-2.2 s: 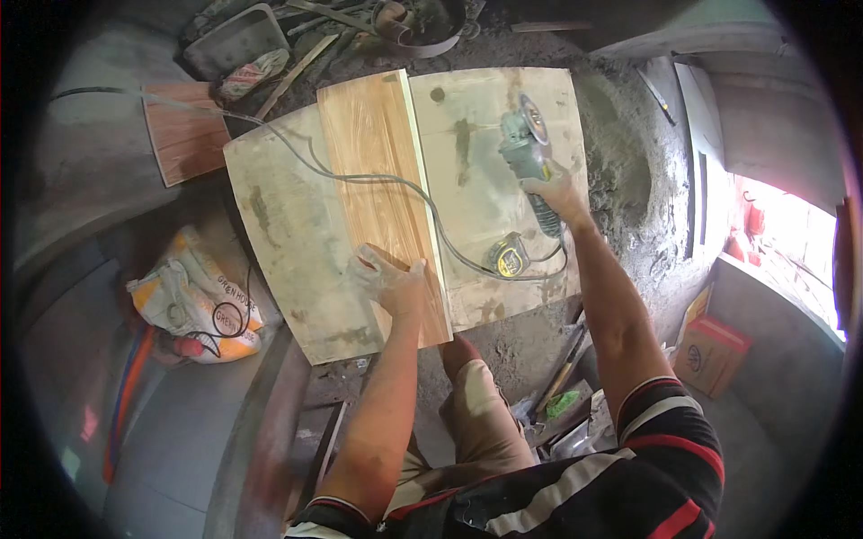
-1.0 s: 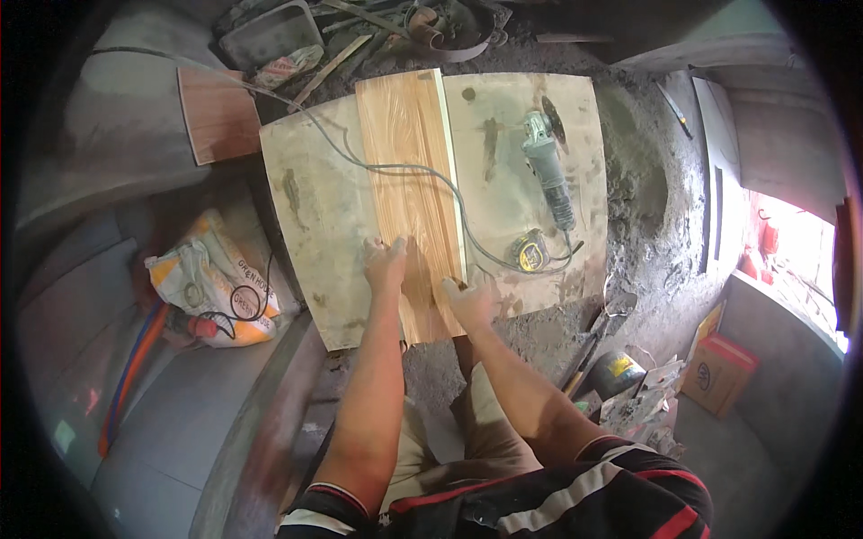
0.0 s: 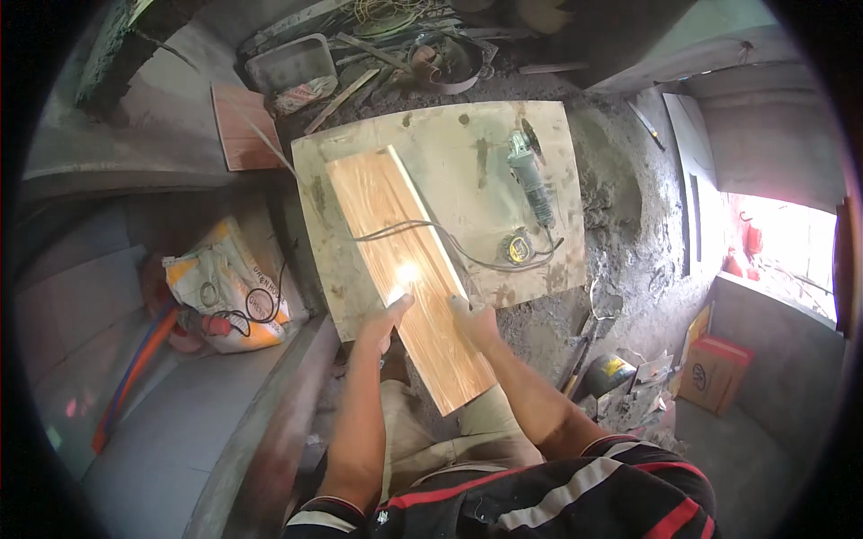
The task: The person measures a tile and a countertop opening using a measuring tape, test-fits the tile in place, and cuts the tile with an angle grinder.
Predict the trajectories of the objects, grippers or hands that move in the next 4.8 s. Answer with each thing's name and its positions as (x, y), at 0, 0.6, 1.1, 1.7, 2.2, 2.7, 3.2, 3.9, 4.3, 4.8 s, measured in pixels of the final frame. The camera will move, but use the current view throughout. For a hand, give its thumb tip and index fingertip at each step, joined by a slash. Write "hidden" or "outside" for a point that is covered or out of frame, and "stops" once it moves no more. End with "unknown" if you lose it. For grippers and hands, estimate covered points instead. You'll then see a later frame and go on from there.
wood-grain tile with white edge: (407, 272) (365, 296) (364, 238) (394, 201) (393, 199) (385, 197) stops
yellow and black tape measure: (516, 248) (516, 248) (512, 244) (522, 241) (543, 231) (528, 278) (472, 376) (479, 407) (496, 388) (514, 373)
left hand: (410, 301)/(403, 299) (378, 319)/(372, 310) (372, 264)/(366, 251) (403, 225)/(401, 215) (412, 223)/(418, 227) (395, 290)/(397, 301) (444, 368)/(449, 362) (304, 333)/(305, 328) (293, 343)/(301, 335) (363, 315)/(374, 307)
right hand: (455, 298)/(460, 302) (413, 292)/(422, 290) (502, 256)/(524, 226) (512, 250)/(540, 229) (529, 237)/(557, 219) (551, 264)/(531, 262) (460, 393)/(454, 352) (478, 420)/(467, 364) (491, 386)/(484, 349) (500, 381)/(494, 333)

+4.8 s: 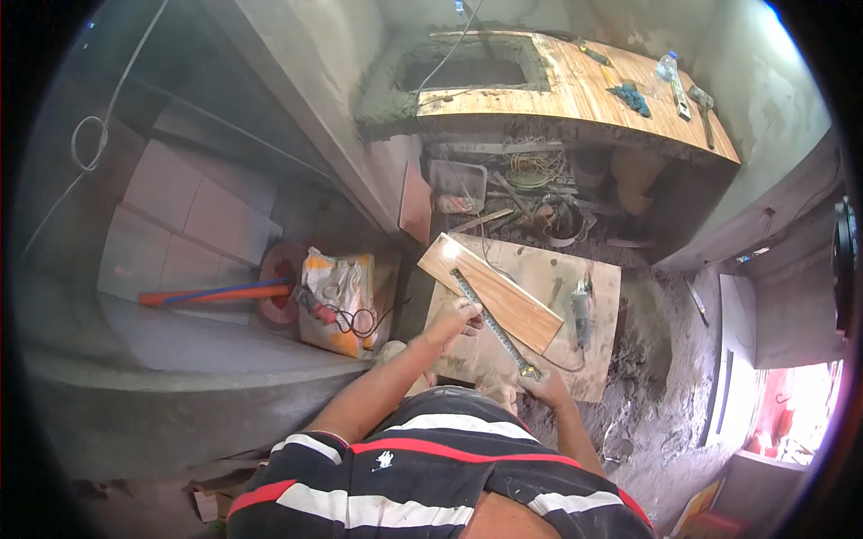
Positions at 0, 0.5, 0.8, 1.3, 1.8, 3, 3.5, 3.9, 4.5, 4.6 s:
wood-grain tile with white edge: (491, 291) (491, 291) (491, 291) (491, 291) (493, 304) (478, 295) (457, 267) (475, 157) (405, 109) (402, 110)
yellow and black tape measure: (530, 372) (553, 351) (563, 345) (546, 343) (546, 367) (553, 342) stops
left hand: (480, 306)/(482, 310) (478, 290)/(478, 293) (415, 265)/(417, 268) (415, 261)/(413, 265) (452, 267)/(452, 255) (451, 241)/(445, 246) (375, 231)/(378, 232) (351, 250)/(357, 238) (361, 201)/(362, 185) (361, 197)/(361, 180)
right hand: (520, 382)/(526, 361) (546, 360)/(551, 343) (558, 351)/(565, 337) (542, 352)/(549, 348) (533, 369)/(552, 370) (521, 336)/(513, 337) (502, 291)/(495, 289) (486, 173)/(484, 174) (434, 69)/(425, 76) (436, 69)/(426, 75)

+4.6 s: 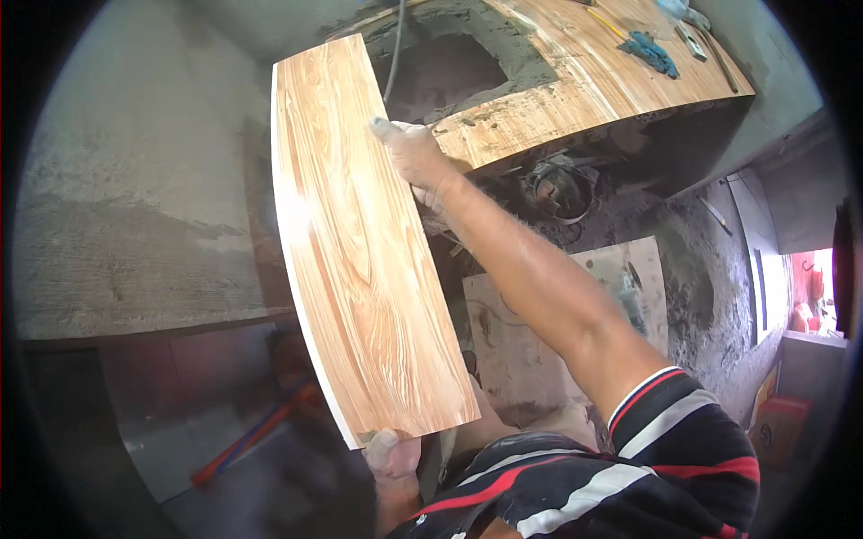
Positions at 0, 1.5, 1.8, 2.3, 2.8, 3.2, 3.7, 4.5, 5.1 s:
wood-grain tile with white edge: (359, 243) (347, 204) (333, 172) (321, 162) (326, 155) (383, 134) (404, 121) stops
grey power cord: (395, 61) (395, 61) (395, 61) (421, 65) (453, 111) (454, 54) stops
left hand: (393, 436)/(365, 379) (367, 331)/(336, 289) (325, 273)/(323, 240) (307, 235)/(304, 202) (319, 227)/(316, 194) (405, 205)/(388, 175) (441, 197)/(426, 168) (442, 203)/(426, 175) (444, 198)/(444, 178)
right hand: (373, 120)/(359, 133) (372, 79)/(365, 86) (354, 87)/(350, 89) (396, 101)/(401, 104) (448, 214)/(461, 197) (413, 92)/(412, 109) (427, 99)/(449, 100) stops

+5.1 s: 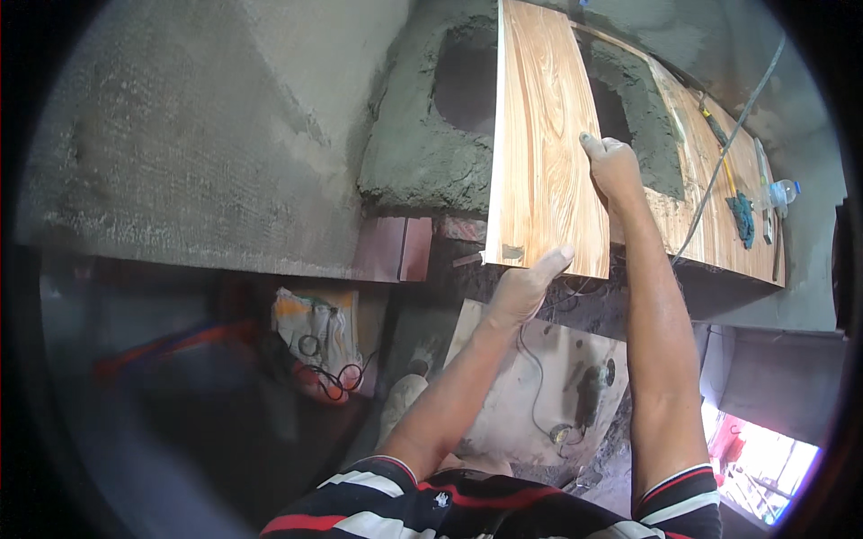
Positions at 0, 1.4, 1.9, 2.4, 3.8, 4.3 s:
yellow and black tape measure: (561, 435) (561, 435) (561, 435) (561, 435) (539, 414) (581, 447)
left hand: (564, 249)/(565, 226) (574, 250)/(575, 239) (551, 295)/(556, 289) (416, 391)/(411, 388) (546, 425)/(541, 407) (457, 381)/(453, 366)
right hand: (584, 134)/(590, 153) (587, 141)/(599, 155) (631, 155)/(635, 154) (642, 402)/(641, 399) (538, 450)/(559, 400) (573, 461)/(581, 431)

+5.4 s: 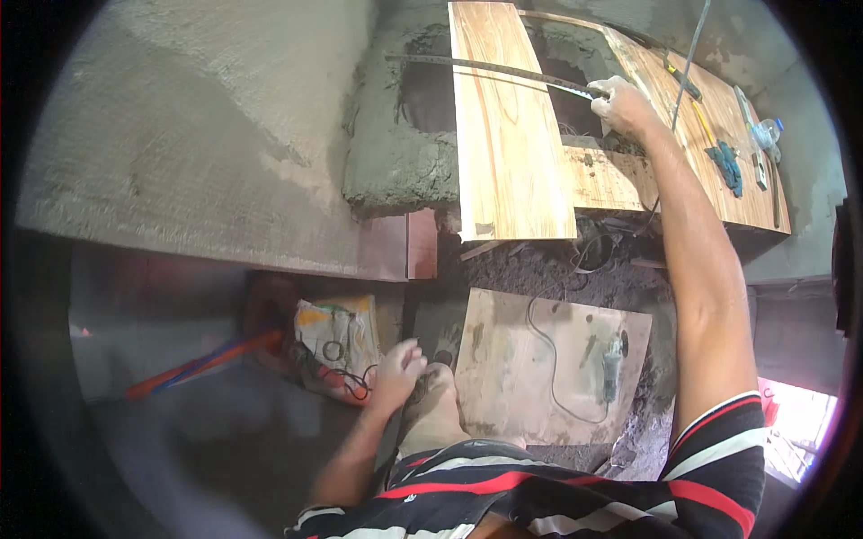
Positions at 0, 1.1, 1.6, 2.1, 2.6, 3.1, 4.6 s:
yellow and black tape measure: (601, 94) (597, 76) stops
left hand: (422, 361)/(414, 343) (398, 411)/(387, 399) (396, 410)/(385, 400) (394, 410)/(383, 400) (392, 408)/(381, 397) stops
right hand: (600, 101)/(595, 84) (585, 80)/(582, 62) stops

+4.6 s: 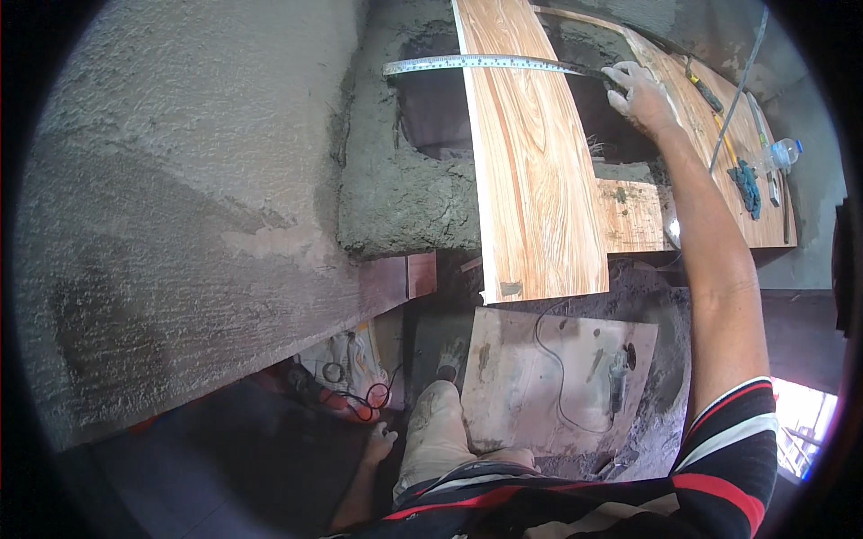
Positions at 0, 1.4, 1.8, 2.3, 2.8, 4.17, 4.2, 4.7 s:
yellow and black tape measure: (619, 82) (620, 82) (700, 187) (631, 476) hidden (587, 503) (588, 499) (686, 417)
left hand: (396, 433)/(384, 422) (395, 433)/(385, 422) (403, 430)/(392, 417) (419, 460)/(411, 455) (411, 423)/(405, 421) (417, 490)/(409, 481) (416, 490)/(408, 481) (409, 491)/(399, 483)
right hand: (614, 93)/(606, 69) (613, 95)/(607, 70) (693, 198)/(693, 161) (624, 478)/(626, 468) (574, 520)/(574, 514) (582, 509)/(582, 502) (583, 505)/(583, 498) (680, 424)/(687, 401)

